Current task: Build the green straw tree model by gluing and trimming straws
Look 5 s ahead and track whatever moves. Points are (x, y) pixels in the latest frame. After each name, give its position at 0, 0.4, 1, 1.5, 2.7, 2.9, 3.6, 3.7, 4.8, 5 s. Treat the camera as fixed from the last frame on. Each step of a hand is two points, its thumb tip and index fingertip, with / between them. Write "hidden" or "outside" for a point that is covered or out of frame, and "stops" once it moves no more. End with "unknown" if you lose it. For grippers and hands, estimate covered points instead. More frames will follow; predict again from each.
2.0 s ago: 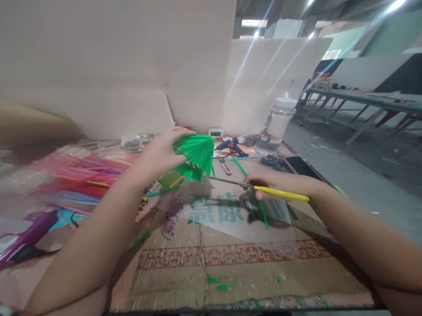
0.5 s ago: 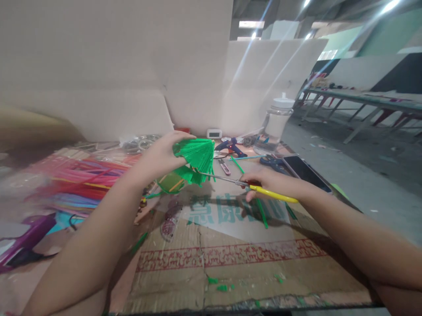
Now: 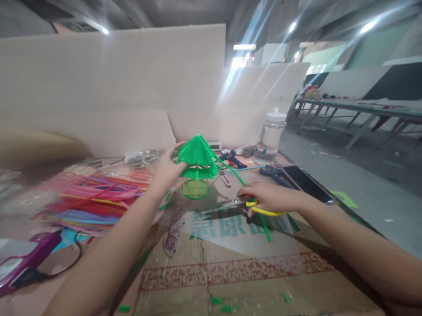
green straw tree model: (196, 167) (206, 180) (205, 173) (210, 175) (212, 176) (209, 176) (201, 176) (201, 177) (198, 171) (199, 172)
left hand: (190, 163)/(189, 146) (200, 177)/(206, 159) (193, 173)/(197, 144) (212, 181)/(210, 151) (216, 179)/(213, 151) (212, 173)/(205, 146) (196, 160)/(196, 150) (197, 160)/(196, 150) (186, 160)/(193, 147) (185, 157)/(190, 148)

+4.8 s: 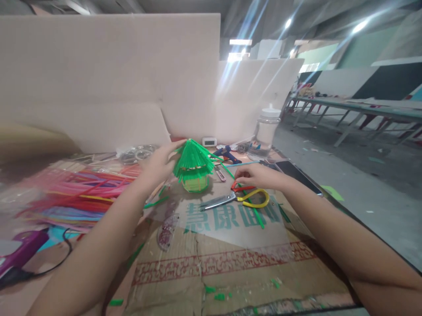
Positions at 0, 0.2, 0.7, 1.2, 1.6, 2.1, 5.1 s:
long green straw: (247, 197) (247, 197) (246, 194) (247, 142) (248, 172) (232, 192) (232, 192)
left hand: (181, 155)/(188, 141) (180, 151)/(185, 142) (178, 148)/(179, 142) (188, 153)/(186, 142) (190, 158)/(188, 141) (189, 158)/(188, 142) (196, 160)/(195, 144)
right hand: (237, 182)/(238, 185) (244, 174)/(243, 177) (229, 177)/(233, 178) (253, 130)/(257, 131) (238, 153)/(240, 155) (236, 160)/(236, 162) (221, 161)/(227, 160)

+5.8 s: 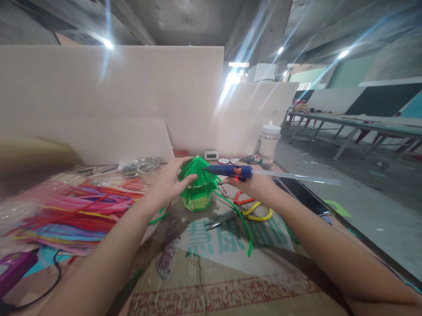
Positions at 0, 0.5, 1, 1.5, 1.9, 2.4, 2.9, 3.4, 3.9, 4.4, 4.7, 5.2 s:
right hand: (224, 179)/(226, 176) (224, 180)/(226, 176) (223, 181)/(225, 174) (223, 180)/(224, 174) (223, 182)/(229, 180) (225, 186)/(227, 179) (227, 187)/(227, 181) (228, 187)/(227, 181) (226, 187)/(225, 181) (226, 186)/(223, 178) (226, 184)/(225, 177) (225, 181)/(228, 174)

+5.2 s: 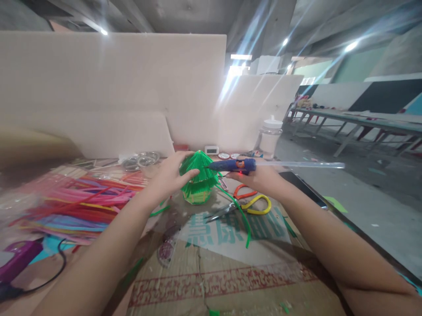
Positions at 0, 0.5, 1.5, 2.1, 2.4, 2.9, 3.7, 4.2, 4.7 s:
blue hot glue gun: (235, 165) (237, 162) (242, 158) (243, 156) (242, 157) (242, 157) (242, 158) (241, 163) (243, 154)
right hand: (225, 174)/(228, 168) (226, 171)/(229, 166) (229, 166)/(235, 166) (230, 163)/(231, 164) (230, 164)/(233, 166) (231, 163)/(232, 163) (231, 165)/(234, 164) (231, 172)/(232, 169) (237, 160)/(238, 159)

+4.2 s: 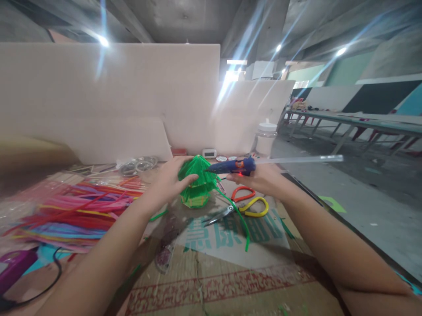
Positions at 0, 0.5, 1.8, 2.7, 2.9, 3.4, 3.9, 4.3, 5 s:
blue hot glue gun: (234, 167) (239, 157) (222, 165) stops
long green straw: (235, 207) (235, 207) (240, 207) (228, 223) (233, 214) (225, 218) (232, 235) stops
left hand: (197, 174)/(194, 159) (191, 172)/(188, 158) (186, 169)/(188, 158) (196, 171)/(199, 172) (193, 168)/(197, 167) (189, 165)/(188, 154) (195, 168)/(192, 159) (191, 162)/(192, 163) (188, 168)/(196, 164)
right hand: (227, 175)/(228, 172) (233, 163)/(235, 162) (225, 197)/(226, 198) (209, 190)/(209, 192) (205, 185)/(210, 187) (206, 177)/(211, 185) (203, 183)/(209, 192) (202, 188)/(209, 196) (203, 187)/(209, 195)

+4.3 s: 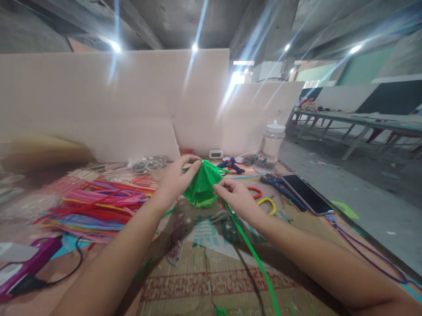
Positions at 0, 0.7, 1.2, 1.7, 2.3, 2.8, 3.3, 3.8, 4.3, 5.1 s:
long green straw: (243, 233) (243, 232) (236, 223) (237, 225) (230, 229) (231, 229) (230, 233) (229, 225) (234, 225) (203, 228)
left hand: (201, 162)/(201, 162) (199, 167)/(205, 163) (197, 167)/(203, 164) (198, 165)/(201, 153) (200, 162)/(200, 162) (199, 163)/(202, 161) (200, 164)/(201, 162) (199, 163)/(199, 160) (200, 163)/(201, 160) (205, 169)/(204, 159)
right hand: (211, 186)/(217, 194) (212, 185)/(218, 194) (212, 185)/(218, 192) (211, 186)/(217, 193) (210, 191)/(214, 196) (209, 190)/(214, 196) (208, 192)/(213, 197) (211, 188)/(215, 194) (211, 188)/(215, 195) (232, 166)/(231, 168)

